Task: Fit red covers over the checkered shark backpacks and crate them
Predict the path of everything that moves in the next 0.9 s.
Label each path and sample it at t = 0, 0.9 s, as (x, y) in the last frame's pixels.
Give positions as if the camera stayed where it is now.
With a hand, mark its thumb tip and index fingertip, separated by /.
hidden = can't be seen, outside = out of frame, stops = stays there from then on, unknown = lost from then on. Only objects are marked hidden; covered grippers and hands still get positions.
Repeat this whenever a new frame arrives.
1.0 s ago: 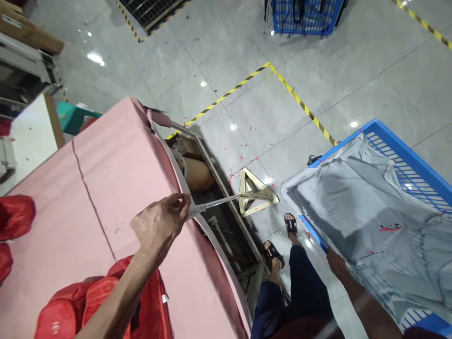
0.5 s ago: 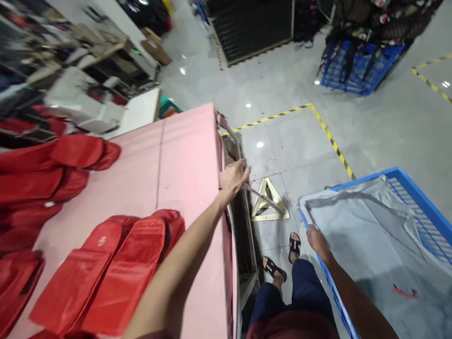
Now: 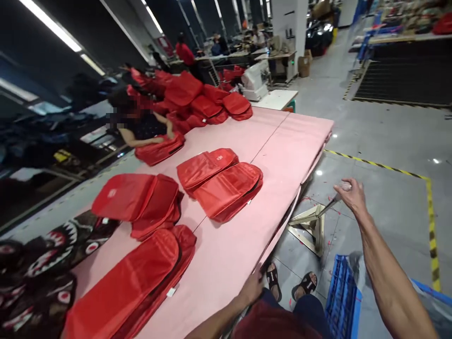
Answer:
metal pole stand with triangular base: (318, 217) (300, 240)
right hand: (337, 186)/(344, 179) (338, 220)/(348, 218)

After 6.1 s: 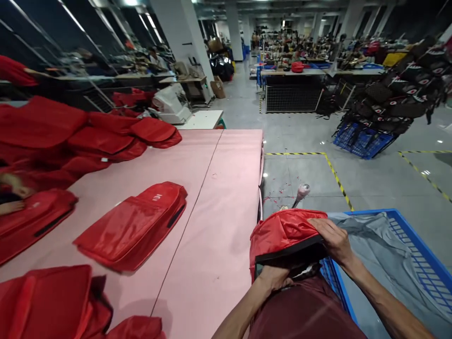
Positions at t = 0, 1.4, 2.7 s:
red-lined checkered shark backpack: (287, 243) (302, 183) (291, 199)
left hand: (301, 281)/(300, 269) (296, 170)/(288, 179) (273, 180)/(268, 188)
right hand: (319, 230)/(306, 220) (299, 165)/(304, 175) (316, 179)/(316, 191)

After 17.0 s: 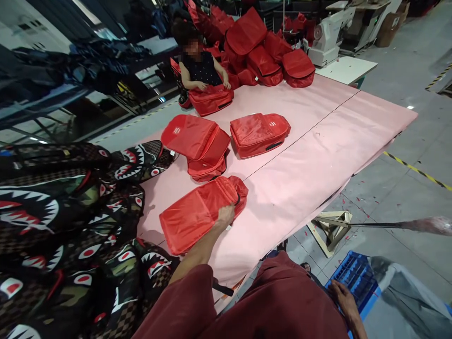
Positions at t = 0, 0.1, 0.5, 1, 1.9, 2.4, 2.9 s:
red-lined checkered shark backpack: (201, 213) (213, 213) (300, 212) (310, 197) (306, 200) (307, 199) (317, 212)
left hand: (236, 211)/(233, 204) (243, 210)/(241, 205) (317, 235)/(320, 225) (280, 208)/(283, 208) unknown

